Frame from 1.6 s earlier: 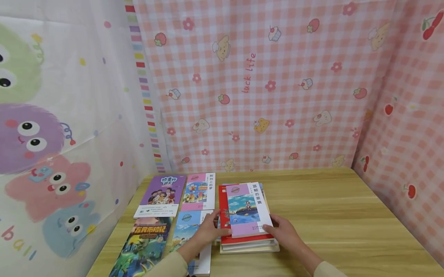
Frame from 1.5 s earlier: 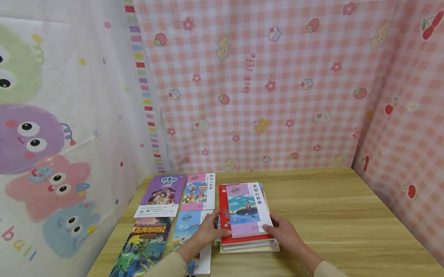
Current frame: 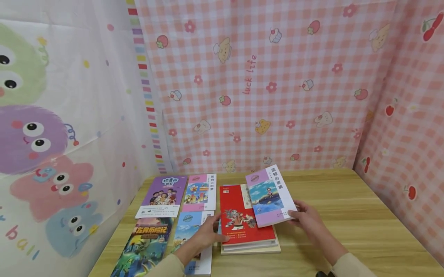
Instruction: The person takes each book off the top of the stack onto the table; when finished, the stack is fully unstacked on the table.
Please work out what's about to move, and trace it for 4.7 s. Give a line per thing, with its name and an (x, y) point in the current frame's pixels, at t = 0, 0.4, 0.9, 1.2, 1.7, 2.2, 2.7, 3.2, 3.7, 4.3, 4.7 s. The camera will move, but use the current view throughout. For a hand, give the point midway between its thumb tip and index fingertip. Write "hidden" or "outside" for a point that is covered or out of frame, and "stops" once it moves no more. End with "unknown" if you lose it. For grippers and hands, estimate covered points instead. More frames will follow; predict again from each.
pink and white book with blue sea cover: (271, 195) (285, 184) (286, 190) stops
right hand: (286, 203) (297, 194) (299, 195) (298, 194) (292, 192) (275, 203) (268, 216) (267, 218) (266, 216) stops

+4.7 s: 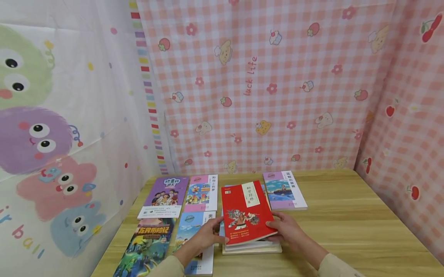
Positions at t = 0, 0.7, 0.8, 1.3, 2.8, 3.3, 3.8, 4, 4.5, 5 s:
red book with white title strip: (248, 212) (251, 210) (253, 210) (260, 204) (332, 192) (327, 189) stops
right hand: (265, 214) (269, 212) (271, 212) (278, 205) (348, 193) (351, 190) unknown

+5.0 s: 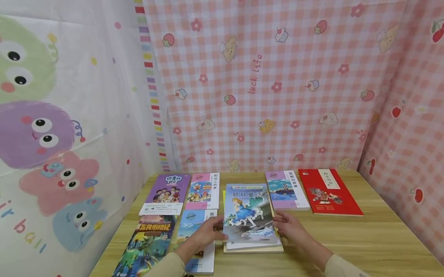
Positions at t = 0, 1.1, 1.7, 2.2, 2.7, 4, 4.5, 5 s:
blue fairy tale book with girl on cover: (249, 212) (255, 214) (258, 216) (267, 220) (281, 220) hidden hidden (316, 246)
right hand: (271, 214) (270, 216) (275, 215) (283, 217) (297, 220) unknown

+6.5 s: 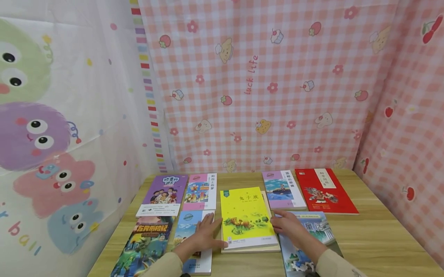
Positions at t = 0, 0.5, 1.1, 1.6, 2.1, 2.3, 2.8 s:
yellow book: (247, 217) (247, 217) (249, 215) (249, 214) (256, 211) (260, 212) hidden

